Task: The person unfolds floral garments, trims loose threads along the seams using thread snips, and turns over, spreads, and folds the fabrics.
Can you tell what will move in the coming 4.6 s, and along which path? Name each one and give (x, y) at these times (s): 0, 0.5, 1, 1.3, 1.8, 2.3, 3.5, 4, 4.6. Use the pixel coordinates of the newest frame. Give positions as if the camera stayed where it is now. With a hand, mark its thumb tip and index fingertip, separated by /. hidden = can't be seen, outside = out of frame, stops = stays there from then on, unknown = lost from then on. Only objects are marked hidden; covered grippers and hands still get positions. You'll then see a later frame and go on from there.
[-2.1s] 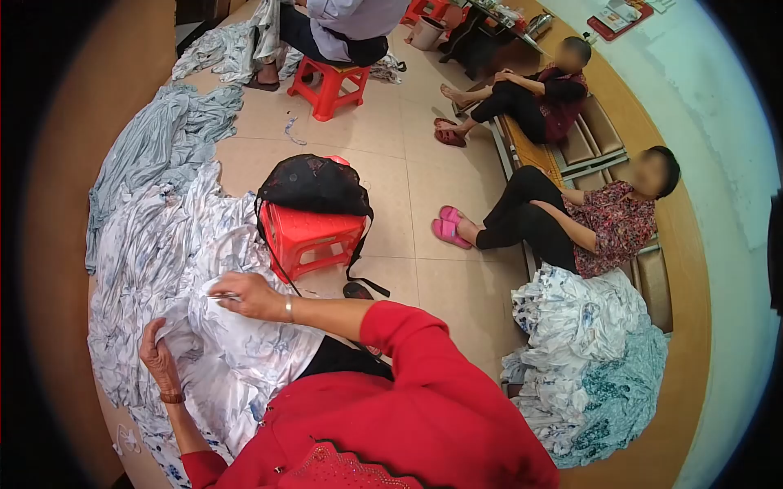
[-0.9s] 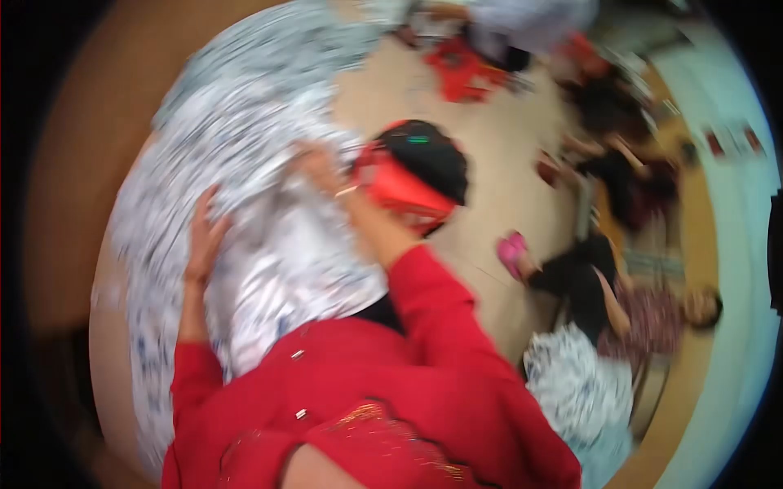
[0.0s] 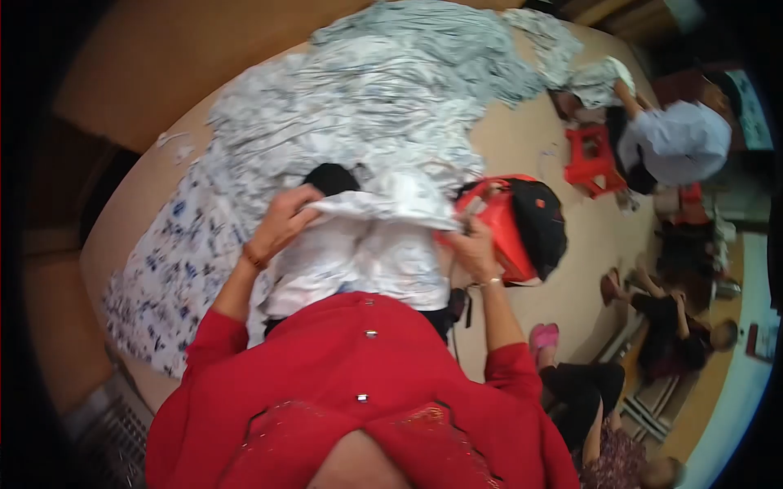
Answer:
metal thread snips: (466, 225) (449, 227) (456, 215) (460, 206) (392, 232) (418, 225) (448, 228) (447, 224) (409, 238)
white floral garment: (373, 238) (411, 245) (395, 239) (380, 245) (371, 237) (388, 233) (388, 245) (382, 251) (380, 250)
left hand: (317, 213)/(319, 204) (359, 223)/(365, 215) (351, 228)/(357, 212) (359, 249)/(371, 245) (365, 228)/(375, 230) (376, 244)/(379, 200) (411, 224)/(407, 228) (412, 234)/(411, 237) (408, 217)/(400, 227)
right hand: (445, 234)/(449, 221) (437, 238)/(441, 229) (442, 239)/(441, 222) (448, 216)/(446, 218) (396, 235)/(389, 224) (404, 229)/(404, 227) (430, 233)/(430, 235) (429, 228)/(429, 228) (412, 242)/(410, 239)

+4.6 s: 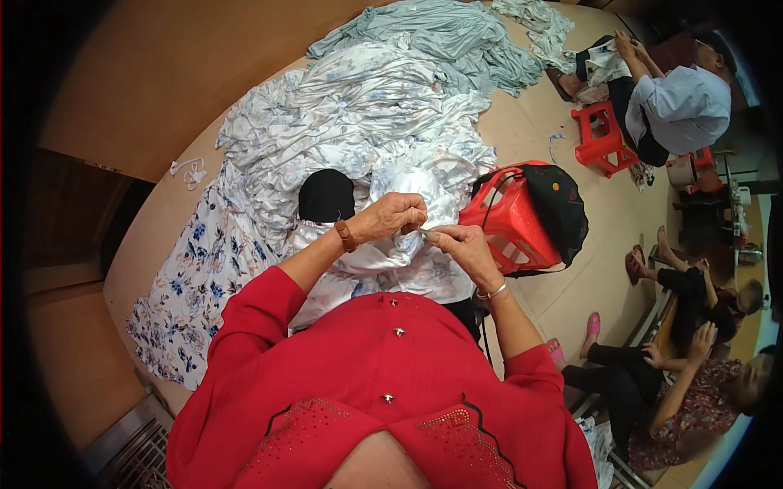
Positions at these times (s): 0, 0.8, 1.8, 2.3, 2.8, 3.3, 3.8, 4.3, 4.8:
metal thread snips: (428, 233) (464, 222) (452, 219) (449, 218) (448, 216) stops
white floral garment: (401, 248) (414, 226) (400, 243) (394, 225) (393, 225) (394, 226) (401, 225) (397, 229) (407, 212)
right hand: (432, 238)/(430, 235) (452, 221)/(450, 235) (444, 218)/(450, 208) (441, 219)/(447, 211) (443, 217)/(447, 208) (446, 214)/(447, 203) (444, 217)/(448, 211) stops

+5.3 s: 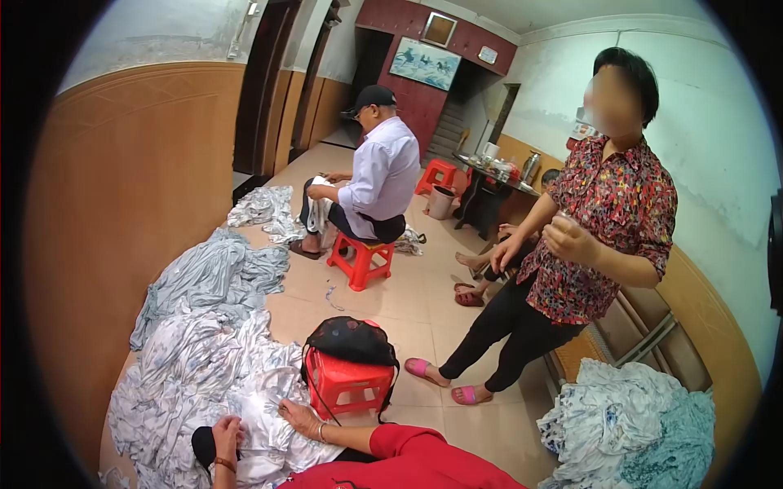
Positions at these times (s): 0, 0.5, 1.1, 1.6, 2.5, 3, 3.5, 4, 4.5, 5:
metal thread snips: (283, 407) (276, 408) (283, 398) (290, 390) (233, 444) (229, 422) (225, 440) (234, 422) (232, 444) (236, 425)
white floral garment: (267, 428) (261, 433) (258, 453) (259, 450) (233, 444) (232, 451) (246, 435) (237, 444) stops
left hand: (236, 420)/(239, 421) (225, 432)/(228, 431) (200, 444)/(203, 440) (211, 466)/(213, 464) (224, 456)/(220, 452) (225, 460)/(220, 453) (232, 455)/(231, 450) (222, 448)/(222, 443) (231, 451)/(231, 448) (219, 451)/(220, 446)
right hand: (280, 411)/(281, 408) (272, 412)/(273, 409) (267, 417)/(267, 416) (285, 398)/(287, 398) (241, 449)/(235, 446) (228, 439)/(229, 440) (223, 441)/(226, 443) (235, 426)/(236, 425) (235, 443)/(234, 442) (237, 429)/(234, 424)

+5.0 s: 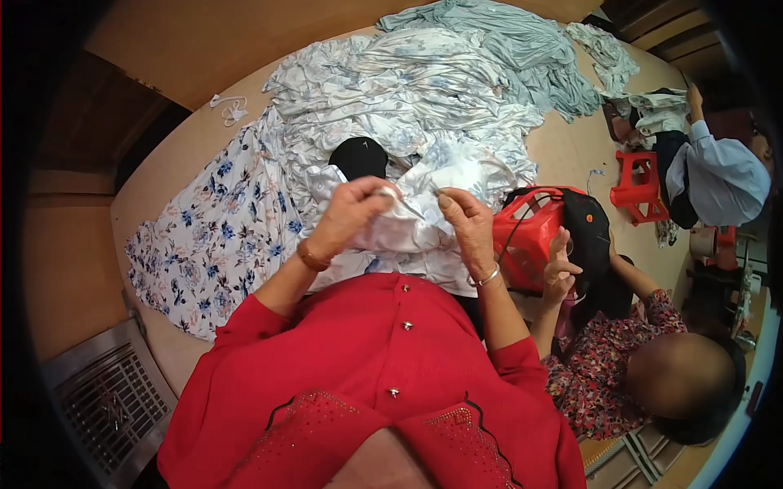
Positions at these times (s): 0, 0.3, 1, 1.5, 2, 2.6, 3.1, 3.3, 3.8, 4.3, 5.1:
metal thread snips: (442, 196) (456, 232) (471, 255) (528, 180) (533, 212) (458, 239) (509, 223) (520, 213) (419, 258) (495, 196) (432, 285)
white floral garment: (414, 220) (384, 214) (386, 225) (369, 218) (352, 225) (353, 222) (338, 181) (350, 193) (398, 221) (430, 226) (433, 221)
left hand: (389, 202)/(396, 195) (164, 194)/(170, 182) (260, 233)/(260, 238) (271, 182)/(278, 173) (235, 193)/(241, 190) (241, 178)/(246, 171) (195, 90)/(201, 84) (218, 143)/(223, 136) (356, 209)/(362, 170) (340, 304)/(348, 295) (390, 179)/(386, 180)
right hand: (440, 203)/(440, 191) (446, 242)/(453, 218) (459, 269)/(462, 268) (519, 183)/(517, 167) (514, 223)/(513, 208) (434, 250)/(444, 243) (484, 218)/(487, 210) (494, 213)/(497, 205) (400, 275)/(411, 266) (482, 189)/(478, 197) (422, 303)/(421, 298)

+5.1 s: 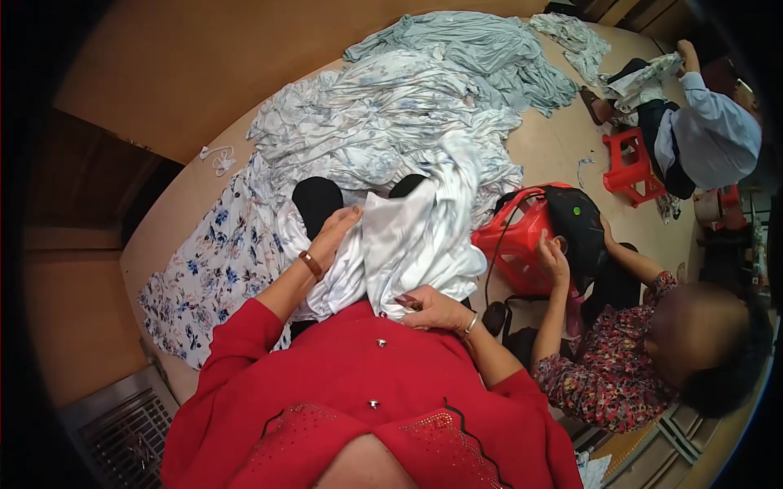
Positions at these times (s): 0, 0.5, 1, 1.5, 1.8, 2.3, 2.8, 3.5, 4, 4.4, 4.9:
metal thread snips: (409, 303) (372, 297) (321, 319) (397, 289) (396, 288) (452, 219) (505, 201) (468, 191) (466, 211) (445, 242) (445, 224)
white floral garment: (404, 241) (418, 253) (406, 260) (380, 259) (380, 257) (378, 259) (382, 249) (376, 243) (386, 247) (390, 251) (395, 263)
left hand: (358, 208)/(359, 209) (416, 225)/(413, 211) (399, 247)/(394, 238) (315, 299)/(318, 291) (376, 224)/(380, 209) (412, 206)/(398, 217) (353, 205)/(346, 211) (376, 196)/(363, 222) (389, 223)/(395, 234) (398, 228)/(405, 240) (401, 249)/(410, 245)
right hand: (400, 322)/(400, 317) (367, 314)/(373, 311) (337, 334)/(331, 328) (394, 299)/(387, 286) (395, 295)/(387, 281) (431, 228)/(430, 218) (486, 204)/(484, 204) (443, 204)/(441, 207) (436, 213)/(440, 202) (417, 235)/(419, 229) (419, 235)/(422, 240)

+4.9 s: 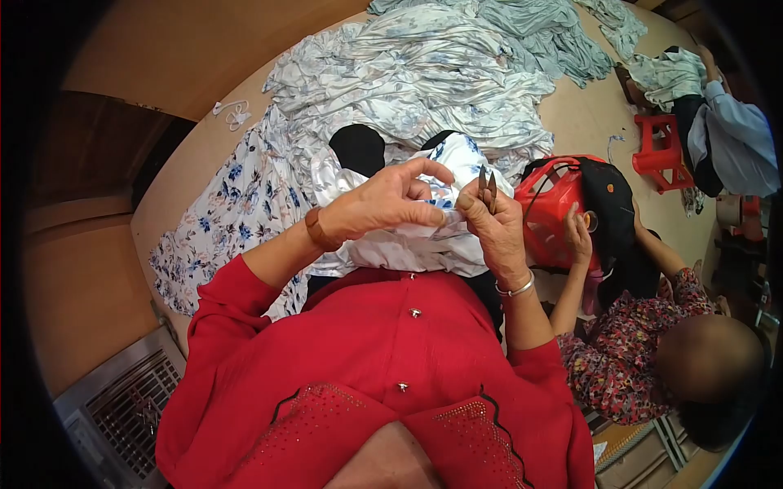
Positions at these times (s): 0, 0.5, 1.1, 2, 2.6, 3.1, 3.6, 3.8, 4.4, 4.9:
metal thread snips: (487, 189) (476, 216) (456, 216) (451, 217) (463, 242) (442, 257) (439, 261) (405, 278) (425, 264) (496, 193)
white floral garment: (428, 229) (423, 235) (422, 233) (422, 236) (419, 216) (371, 210) (426, 215) (425, 220) (424, 214) (414, 219)
left hand: (438, 215)/(446, 210) (437, 223)/(436, 224) (434, 219)/(435, 218) (437, 224)/(438, 225) (378, 262)/(385, 256) (125, 221)/(131, 232) (458, 172)/(453, 167) (472, 218)/(462, 222) (341, 264)/(345, 257) (331, 201)/(337, 198)
right hand: (458, 199)/(460, 205) (448, 215)/(454, 206) (466, 224)/(466, 212) (460, 224)/(456, 218) (455, 237)/(456, 200) (447, 260)/(442, 243) (434, 265)/(431, 247) (408, 286)/(402, 266) (418, 267)/(411, 230) (479, 206)/(474, 193)

